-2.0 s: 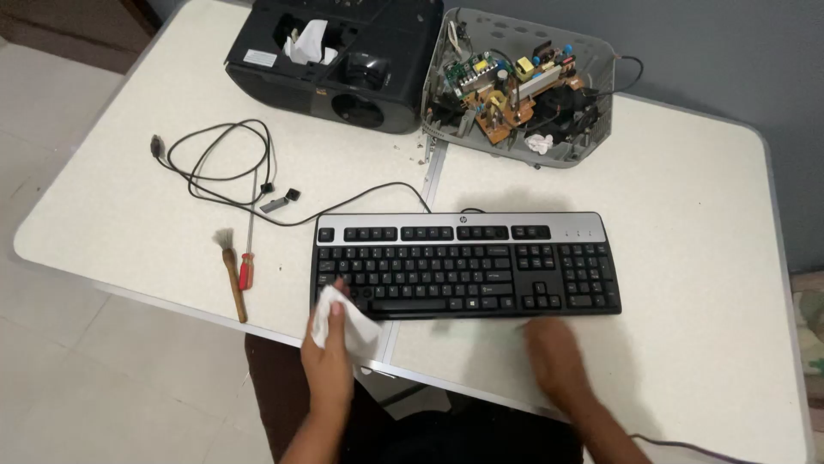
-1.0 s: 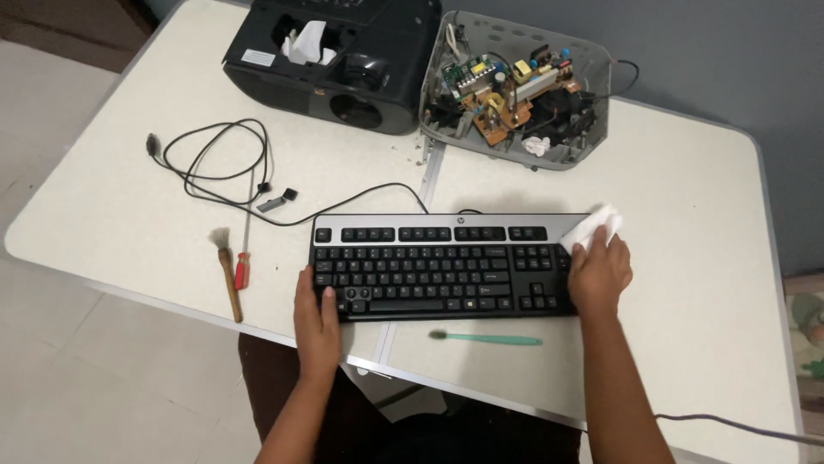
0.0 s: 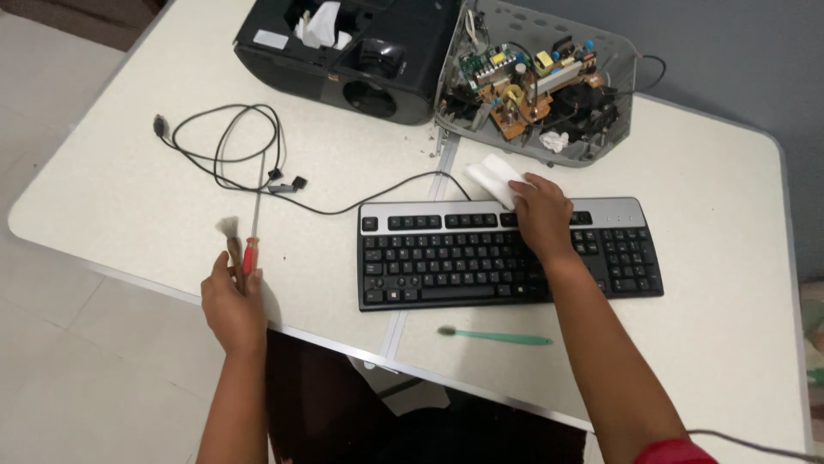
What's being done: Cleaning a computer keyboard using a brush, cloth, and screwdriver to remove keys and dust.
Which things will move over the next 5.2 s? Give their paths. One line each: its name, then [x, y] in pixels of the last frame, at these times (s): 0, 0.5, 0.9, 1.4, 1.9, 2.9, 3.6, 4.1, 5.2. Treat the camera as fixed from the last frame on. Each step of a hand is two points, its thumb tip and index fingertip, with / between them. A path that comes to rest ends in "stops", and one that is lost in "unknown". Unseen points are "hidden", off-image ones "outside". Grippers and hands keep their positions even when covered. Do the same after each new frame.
wooden-handled brush: [236, 256] [247, 253] [305, 295] [359, 310] [453, 289] [544, 271] [442, 275] [428, 271] [432, 279]
red-handled screwdriver: [254, 232] [266, 229] [321, 263] [359, 277] [341, 272] [338, 260] [314, 252] stops
long black keycap: [282, 188] [282, 188] [353, 196] [343, 177] stops
small square black keycap: [299, 182] [299, 182] [373, 176] stops
left hand: [256, 273]/[223, 255] [274, 266]/[254, 257] [306, 302]/[308, 302] [353, 316]/[357, 315] [330, 314]/[324, 312] [368, 284]/[363, 266] [359, 288]/[359, 265] [357, 286]/[360, 264] unknown
right hand: [518, 196]/[510, 184] [506, 278]/[497, 269] [461, 339]/[443, 326] [378, 352]/[368, 329] [489, 305]/[479, 298] [595, 285]/[577, 282] [439, 278]/[445, 270] [425, 270]/[429, 271] [436, 277]/[437, 277]

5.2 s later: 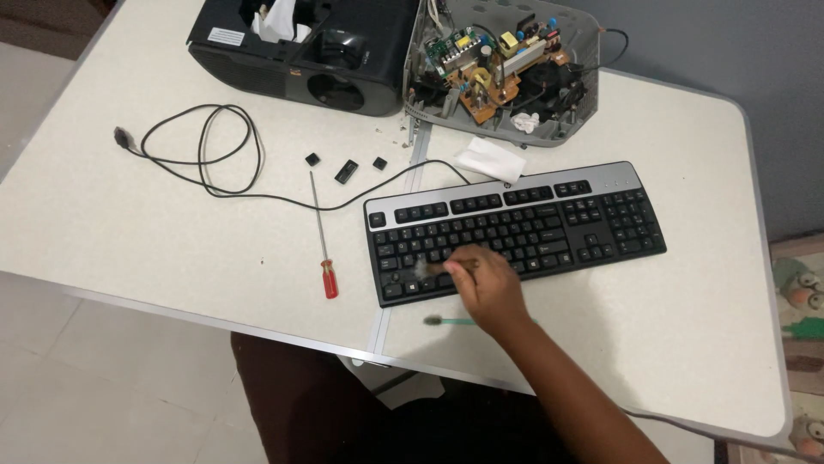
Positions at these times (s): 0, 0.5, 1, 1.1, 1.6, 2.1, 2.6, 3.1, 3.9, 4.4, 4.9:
wooden-handled brush: [447, 267] [426, 274] [430, 271] [446, 267] [437, 282] [434, 282] [418, 276] [436, 264] [434, 284] [446, 273] [446, 275]
right hand: [452, 264]/[452, 264] [435, 272]/[429, 272] [441, 274]/[437, 271] [454, 269]/[453, 266] [438, 288]/[438, 283] [445, 286]/[444, 279] [436, 277]/[428, 275] [445, 271]/[442, 262] [436, 289]/[430, 279] [462, 276]/[455, 273] [458, 278]/[454, 274]

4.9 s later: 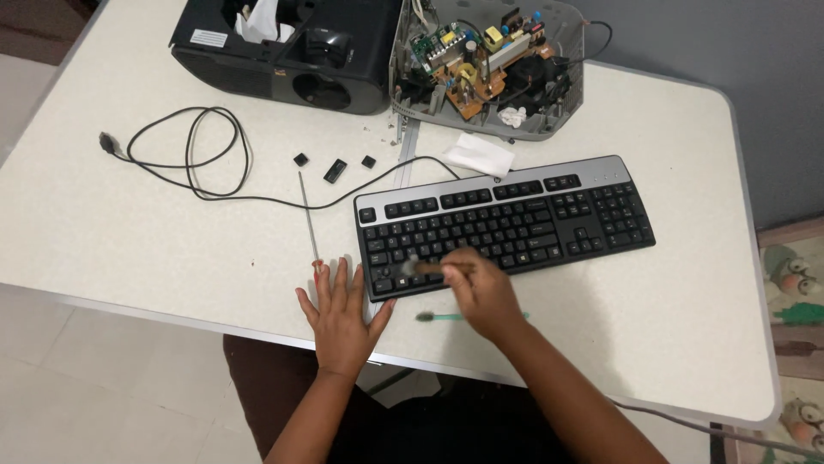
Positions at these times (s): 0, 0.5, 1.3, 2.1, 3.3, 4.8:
wooden-handled brush: [436, 268] [436, 263] [439, 279] [437, 272] [426, 277] [673, 228]
left hand: [392, 301]/[361, 268] [393, 301]/[360, 269] [393, 301]/[360, 268] [392, 302]/[360, 268] [393, 301]/[362, 268] [363, 262]/[346, 235]
right hand: [448, 271]/[445, 267] [447, 261]/[443, 257] [444, 289]/[439, 280] [446, 277]/[441, 269] [437, 278]/[430, 273] [675, 236]/[677, 223]

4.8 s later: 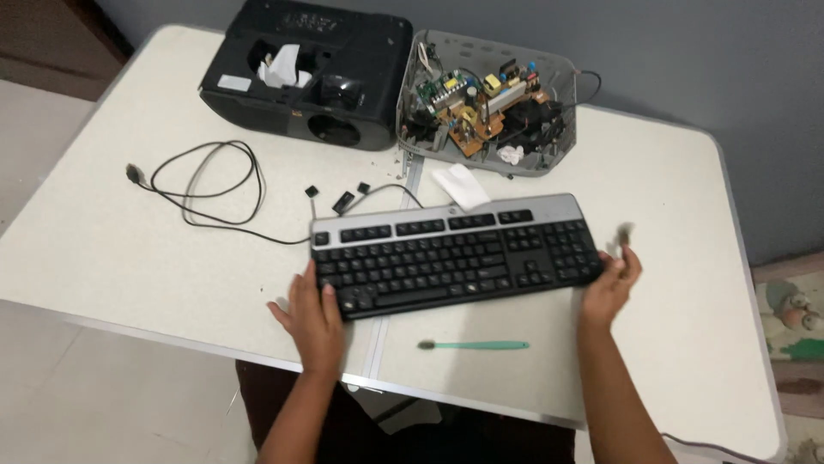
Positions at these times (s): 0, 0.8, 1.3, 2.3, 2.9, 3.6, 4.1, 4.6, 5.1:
wooden-handled brush: [623, 251] [610, 232] [477, 268] [368, 286] [386, 290] [379, 288] [388, 293] [416, 229] [456, 159]
left hand: [328, 289]/[312, 263] [360, 319]/[303, 266] [330, 324]/[332, 274] [315, 301]/[304, 276] [316, 302]/[310, 280] [319, 298]/[314, 275] stops
right hand: [625, 259]/[627, 247] [610, 240]/[614, 227] [495, 265]/[481, 266] [385, 286]/[373, 279] [389, 295]/[385, 290] [398, 288]/[386, 283] [395, 299]/[388, 291] [440, 245]/[432, 232] [469, 195]/[458, 194]

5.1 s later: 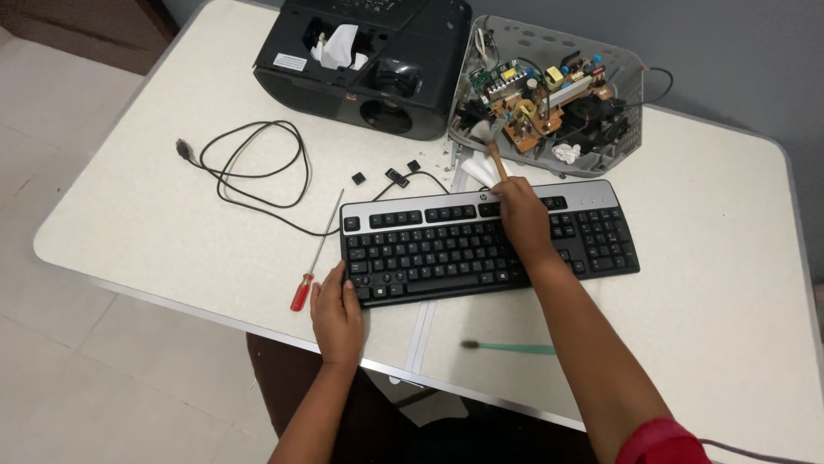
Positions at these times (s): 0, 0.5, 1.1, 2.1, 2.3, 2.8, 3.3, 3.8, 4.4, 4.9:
folded white cloth: [487, 170] [394, 229] [316, 213] stops
wooden-handled brush: [494, 155] [414, 191] [409, 304] [473, 238] [445, 265] [532, 295] [596, 261] [603, 253] [589, 281] [597, 287]
red-handled screwdriver: [313, 267] [313, 267] [313, 267] [313, 267] [313, 267] [313, 267] [313, 267] [313, 267] [331, 268] [333, 320]
left hand: [349, 284]/[344, 262] [379, 239]/[385, 222] [338, 294]/[328, 262] [345, 287]/[339, 272] [344, 288]/[338, 270] [345, 288]/[340, 272] [342, 287]/[343, 278] [337, 295]/[338, 287] [321, 298]/[311, 275] [314, 350]/[312, 335]
right hand: [504, 193]/[493, 191] [438, 240]/[424, 237] [428, 334]/[414, 316] [496, 237]/[480, 235] [473, 252]/[461, 257] [564, 265]/[542, 281] [643, 242]/[613, 247] [648, 229]/[615, 230] [625, 253]/[629, 252] [586, 257]/[594, 236]

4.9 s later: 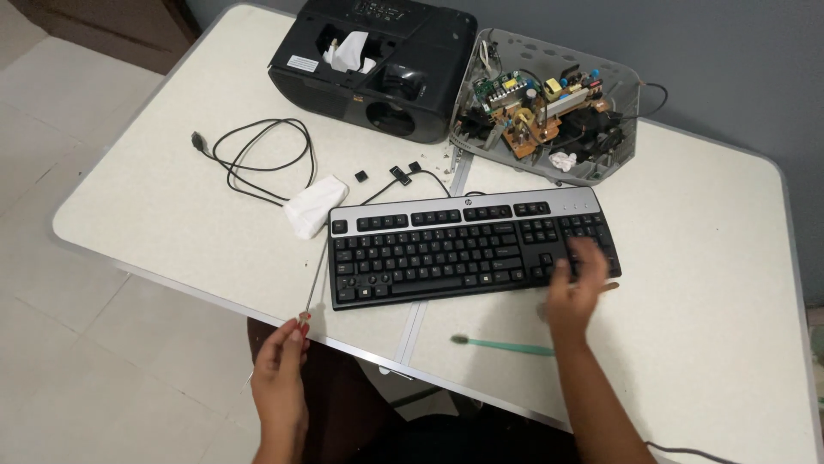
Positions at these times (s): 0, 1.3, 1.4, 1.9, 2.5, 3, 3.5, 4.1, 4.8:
red-handled screwdriver: [309, 305] [510, 313] [521, 312] stops
long black keycap: [400, 175] [400, 175] [400, 175] [400, 175] [401, 170] [401, 166] [408, 195] [417, 238] [439, 248]
small square black keycap: [360, 175] [365, 171] [374, 181] [423, 236] [431, 235] stops
left hand: [294, 334]/[295, 320] [373, 174]/[367, 163] [382, 180]/[382, 171] [428, 247]/[432, 229] [424, 164]/[412, 158] [407, 169]/[400, 157] [438, 228]/[448, 214] [429, 238]/[427, 224] [436, 232]/[428, 226]
right hand: [564, 264]/[573, 244] [513, 339]/[499, 327] [494, 349]/[491, 337] [497, 356]/[485, 341] [496, 355]/[484, 341] [498, 350]/[485, 338] [496, 351]/[485, 337] [483, 328]/[470, 317] [465, 267]/[461, 244]

